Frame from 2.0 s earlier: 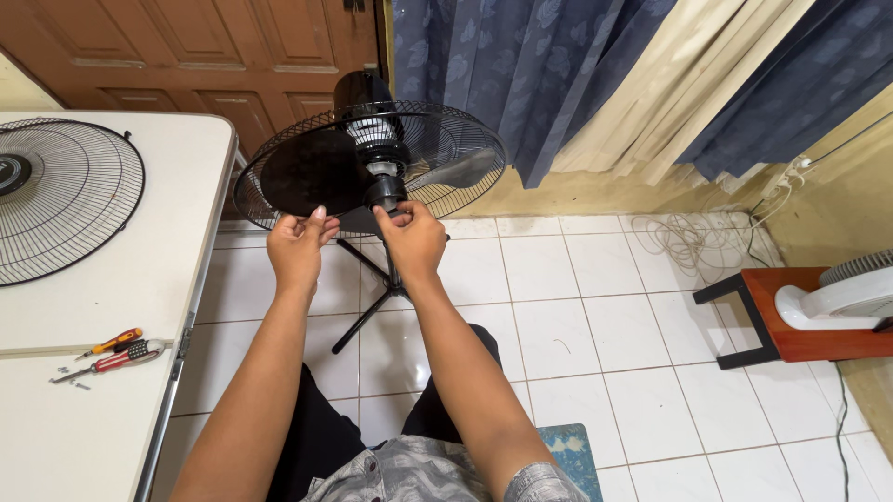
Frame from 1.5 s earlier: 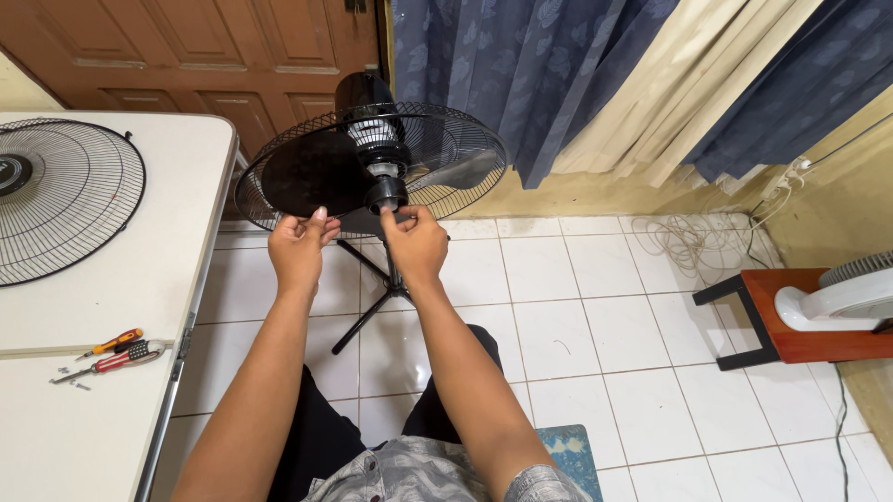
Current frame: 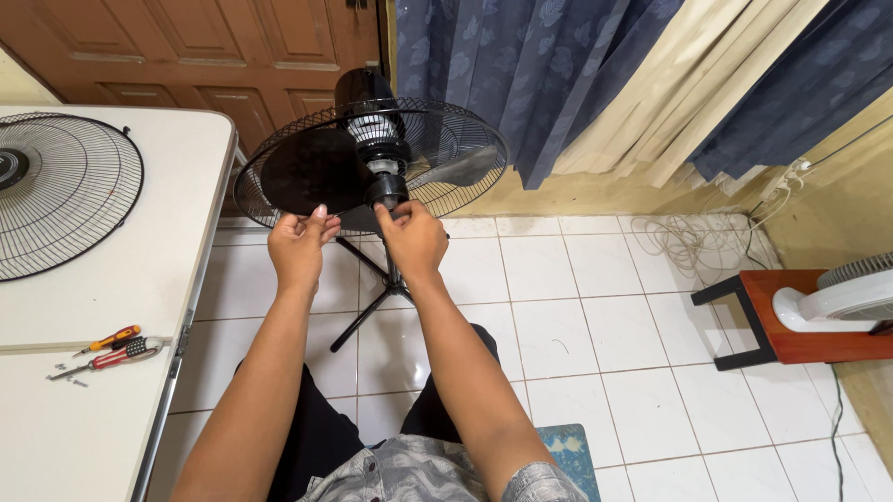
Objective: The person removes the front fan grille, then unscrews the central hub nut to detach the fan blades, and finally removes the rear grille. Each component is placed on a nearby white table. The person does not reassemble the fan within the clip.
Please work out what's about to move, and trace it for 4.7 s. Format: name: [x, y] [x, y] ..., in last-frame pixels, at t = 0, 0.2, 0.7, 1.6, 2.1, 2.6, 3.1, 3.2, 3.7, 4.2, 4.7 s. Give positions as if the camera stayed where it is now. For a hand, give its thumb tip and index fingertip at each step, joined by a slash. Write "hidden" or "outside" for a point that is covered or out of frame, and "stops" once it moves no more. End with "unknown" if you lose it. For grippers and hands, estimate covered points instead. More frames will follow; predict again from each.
right hand: [378, 208]/[397, 214] [384, 205]/[403, 208] [378, 209]/[401, 203] [378, 205]/[388, 219] [387, 199]/[390, 215] [383, 203]/[394, 215] [378, 209]/[401, 207] [380, 209]/[400, 207] [389, 199]/[393, 219] stops

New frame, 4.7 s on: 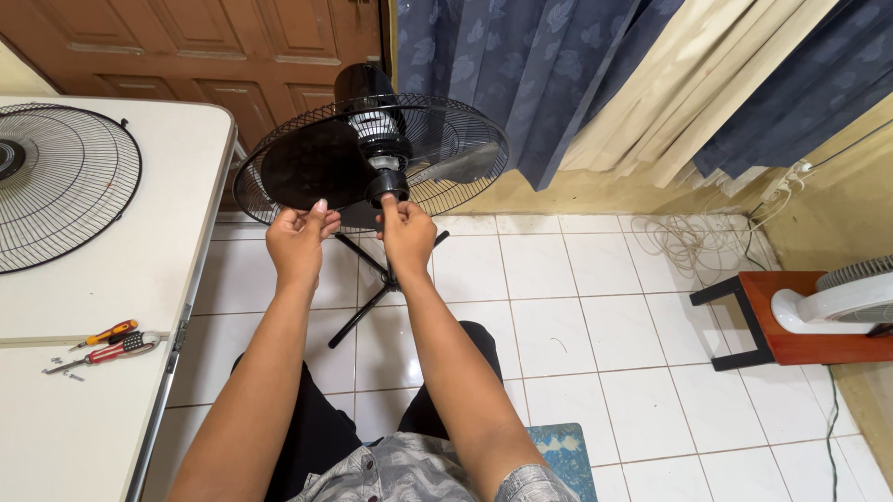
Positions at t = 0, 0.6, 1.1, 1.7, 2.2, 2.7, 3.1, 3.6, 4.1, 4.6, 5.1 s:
translucent plastic blade cap nut: [391, 199] [391, 198] [388, 200] [395, 219] [403, 236] [385, 260] [354, 284] [273, 315] [151, 390] [41, 491] outside
left hand: [322, 201]/[323, 208] [321, 201]/[322, 209] [320, 200]/[321, 210] [321, 201]/[321, 208] [319, 202]/[319, 205] [345, 258]/[358, 254] [337, 283]/[339, 275] [265, 323]/[266, 302] [144, 390]/[146, 384] [40, 497]/[50, 485] outside
right hand: [386, 194]/[383, 211] [393, 192]/[393, 198] [381, 201]/[392, 205] [389, 228]/[404, 215] [397, 245]/[412, 236] [379, 272]/[396, 257] [348, 297]/[364, 267] [281, 326]/[284, 299] [170, 363]/[177, 385] [63, 459]/[76, 473] outside

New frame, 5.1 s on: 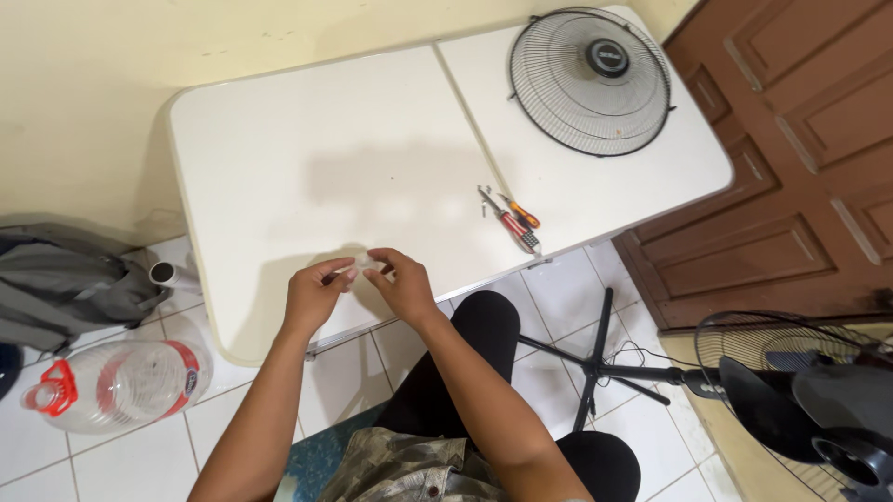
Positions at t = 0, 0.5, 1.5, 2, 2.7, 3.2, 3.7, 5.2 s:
translucent plastic blade cap nut: [363, 265] [322, 268] [331, 249] [337, 241] [349, 245] stops
left hand: [354, 272]/[352, 262] [319, 282]/[313, 268] [336, 259]/[324, 246] [339, 252]/[329, 238] [391, 263]/[385, 246] [541, 295]/[542, 278] [675, 361]/[679, 345] [760, 379]/[752, 369]
right hand: [364, 272]/[371, 252] [327, 281]/[329, 251] [362, 275]/[369, 252] [348, 266]/[354, 239] [425, 270]/[441, 239] [588, 321]/[613, 300] [722, 417]/[749, 408] [800, 441]/[809, 436]

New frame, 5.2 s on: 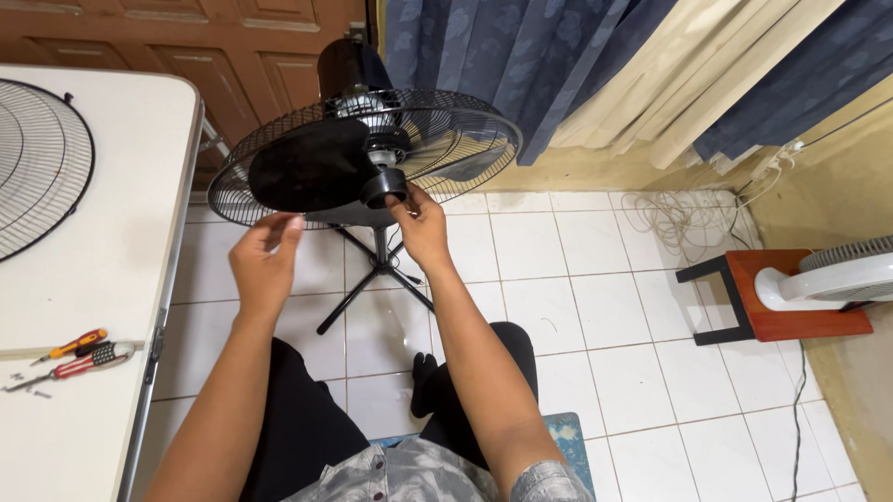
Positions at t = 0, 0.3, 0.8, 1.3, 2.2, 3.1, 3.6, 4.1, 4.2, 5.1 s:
black three-blade fan propeller: [384, 187] [386, 189] [385, 196] [387, 198] [396, 252] [285, 313] [204, 325] [56, 385] [39, 407] outside
left hand: [297, 222]/[296, 217] [252, 225]/[215, 227] [249, 224]/[209, 206] [292, 228]/[269, 204] [268, 265]/[239, 241] [126, 360]/[127, 339] [45, 433]/[54, 409] outside outside outside
right hand: [388, 198]/[397, 182] [392, 198]/[397, 182] [391, 205]/[404, 187] [392, 205]/[403, 188] [406, 248]/[414, 235] [358, 296]/[356, 284] [325, 307]/[323, 304] [225, 339]/[202, 336] [217, 362]/[180, 362] [185, 405]/[102, 351]

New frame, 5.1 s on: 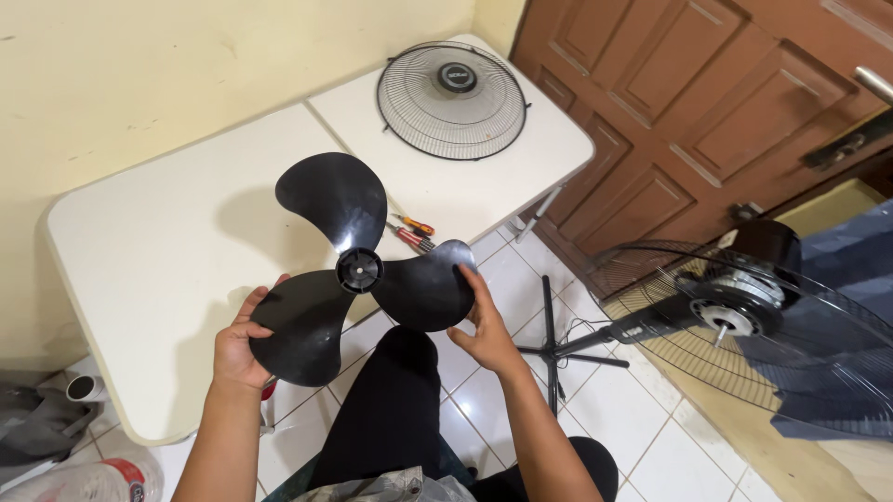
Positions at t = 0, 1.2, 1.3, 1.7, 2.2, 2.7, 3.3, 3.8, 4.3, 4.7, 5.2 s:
black three-blade fan propeller: [359, 269] [311, 232] [308, 231] [298, 233] [318, 191] [340, 179] [325, 156] [321, 149] stops
left hand: [263, 333]/[266, 292] [159, 210]/[189, 197] [175, 204]/[186, 184] [231, 270]/[223, 260] [238, 252]/[228, 247] [287, 217]/[267, 204] [280, 223]/[254, 201] [283, 214]/[264, 195] [362, 189]/[360, 167] [478, 217]/[481, 199] [594, 258]/[600, 235]
right hand: [447, 331]/[458, 262] [376, 251]/[368, 237] [380, 232]/[376, 222] [359, 188]/[362, 191] [376, 184]/[378, 188] [400, 177]/[403, 175] [378, 169]/[386, 169] [376, 167]/[389, 152] [445, 194]/[453, 171] [552, 259]/[569, 237] [688, 364]/[707, 347]

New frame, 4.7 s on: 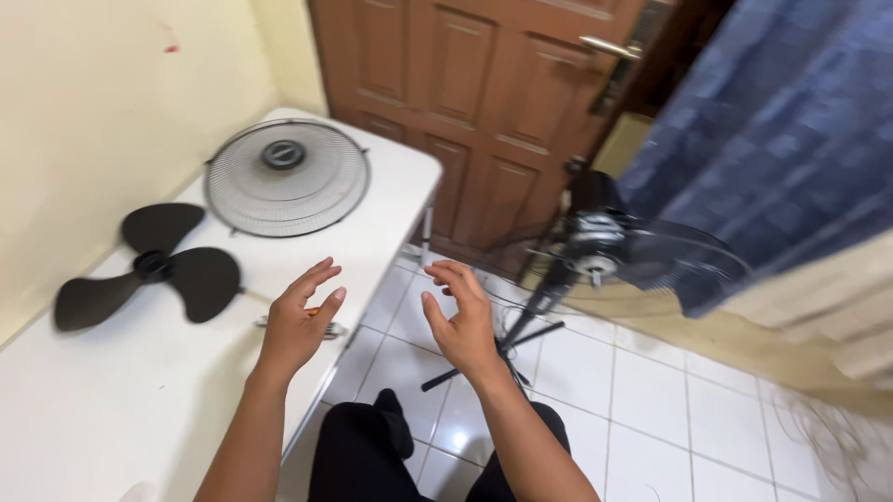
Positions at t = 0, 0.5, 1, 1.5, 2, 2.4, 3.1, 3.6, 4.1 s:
left hand: [343, 291]/[341, 271] [458, 275]/[455, 251] [493, 266]/[481, 236] [508, 258]/[492, 221] [514, 256]/[503, 220] [503, 247]/[503, 224] [494, 246]/[505, 223] [482, 248]/[507, 221] [481, 249]/[508, 222]
right hand: [423, 296]/[427, 270] [575, 321]/[581, 299] [622, 321]/[630, 302] [607, 293]/[619, 279] [597, 278]/[611, 269] [592, 260]/[591, 270] [585, 256]/[577, 270] stops

